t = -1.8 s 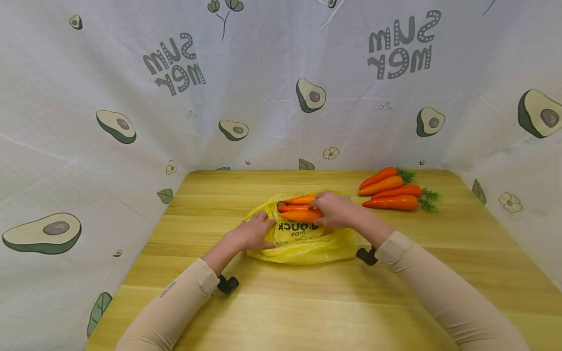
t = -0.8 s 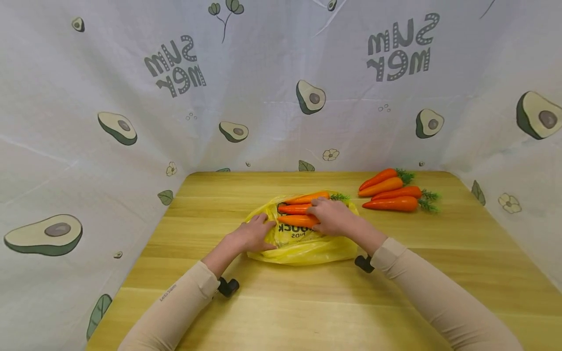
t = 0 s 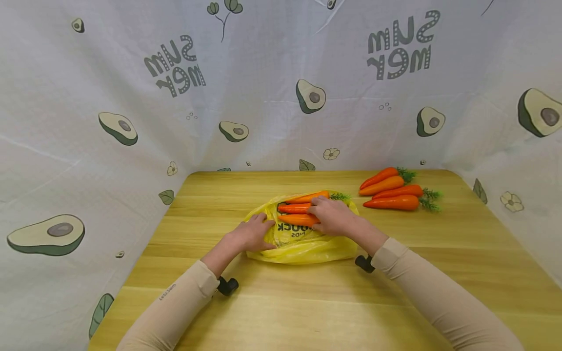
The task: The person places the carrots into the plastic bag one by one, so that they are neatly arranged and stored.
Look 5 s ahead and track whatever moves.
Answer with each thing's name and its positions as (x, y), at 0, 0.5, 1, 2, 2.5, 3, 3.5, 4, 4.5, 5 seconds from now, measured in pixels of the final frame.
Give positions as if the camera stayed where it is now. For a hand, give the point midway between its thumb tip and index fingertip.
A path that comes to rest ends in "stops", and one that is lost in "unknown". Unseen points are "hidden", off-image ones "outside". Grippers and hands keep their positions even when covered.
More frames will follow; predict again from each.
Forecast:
right hand: (318, 223) (318, 221) (336, 213) (371, 200) (385, 198) (399, 201) (407, 205) (412, 207) stops

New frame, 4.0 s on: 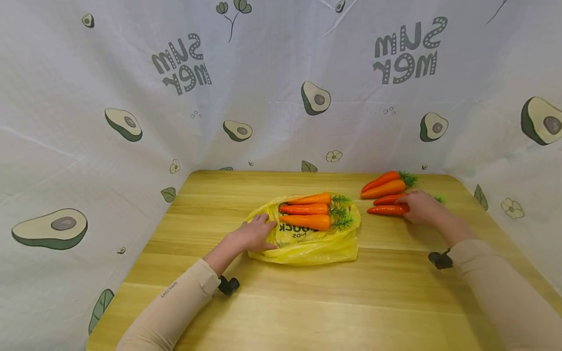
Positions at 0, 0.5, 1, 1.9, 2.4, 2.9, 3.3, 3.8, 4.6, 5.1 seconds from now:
glossy dark orange carrot: (393, 210) (393, 211) (392, 210) (384, 204) (374, 202) (359, 201) (347, 204) (330, 208) (304, 221) (302, 230)
right hand: (414, 210) (416, 211) (414, 211) (403, 208) (393, 205) (379, 204) (367, 207) (350, 211) (324, 228) (321, 235)

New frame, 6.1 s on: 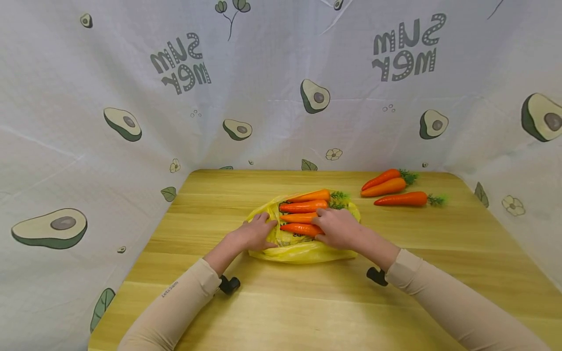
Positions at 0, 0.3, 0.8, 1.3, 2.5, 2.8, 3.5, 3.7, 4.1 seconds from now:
right hand: (324, 235) (326, 234) (324, 236) (338, 249) (333, 250) (333, 254) (336, 255) (336, 256) (331, 249)

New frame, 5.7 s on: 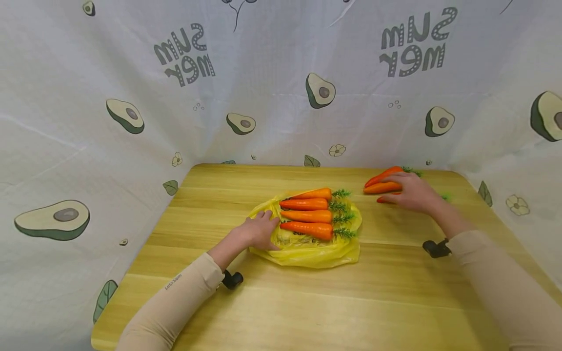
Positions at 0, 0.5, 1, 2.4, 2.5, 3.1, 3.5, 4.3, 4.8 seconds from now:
dark orange carrot: (391, 199) (402, 196) (403, 196) (401, 200) (400, 200) (392, 193) (382, 188) (356, 184) (339, 185)
right hand: (392, 191) (414, 194) (419, 195) (420, 201) (419, 201) (410, 194) (400, 190) (370, 187) (355, 188)

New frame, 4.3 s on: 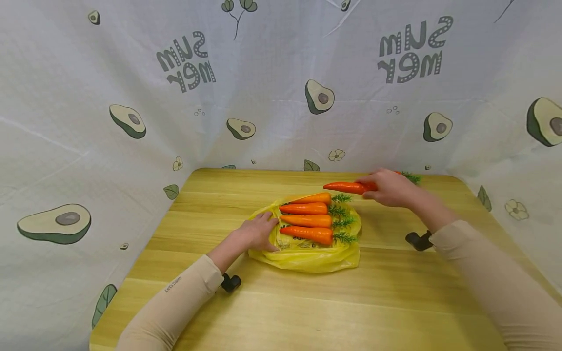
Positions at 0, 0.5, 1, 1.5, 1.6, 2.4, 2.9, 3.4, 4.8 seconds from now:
dark orange carrot: (350, 187) (334, 189) (320, 196) (312, 200) (311, 200) stops
right hand: (369, 191) (354, 192) (339, 196) (331, 200) (330, 200) (322, 198) stops

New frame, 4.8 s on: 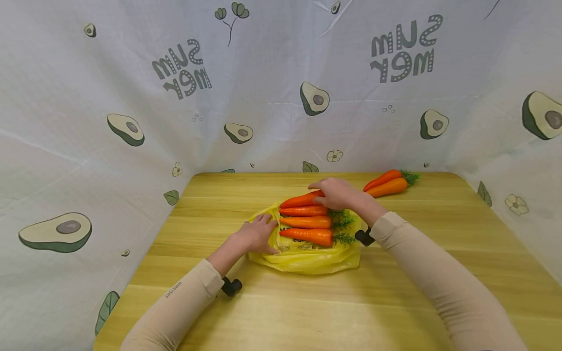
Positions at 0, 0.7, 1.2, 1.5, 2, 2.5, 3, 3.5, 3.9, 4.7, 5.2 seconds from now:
light orange carrot: (388, 187) (388, 187) (388, 187) (388, 187) (375, 191) (372, 191) (375, 193) (376, 196) (375, 200) (381, 198) (381, 194)
dark orange carrot: (384, 177) (384, 177) (384, 177) (384, 177) (384, 177) (384, 177) (374, 186) (377, 191) (379, 192) (389, 189) (389, 189)
right hand: (321, 195) (351, 179) (375, 179) (385, 180) (393, 186) (393, 189) (398, 192) (396, 193) (397, 195) (406, 199) (407, 202)

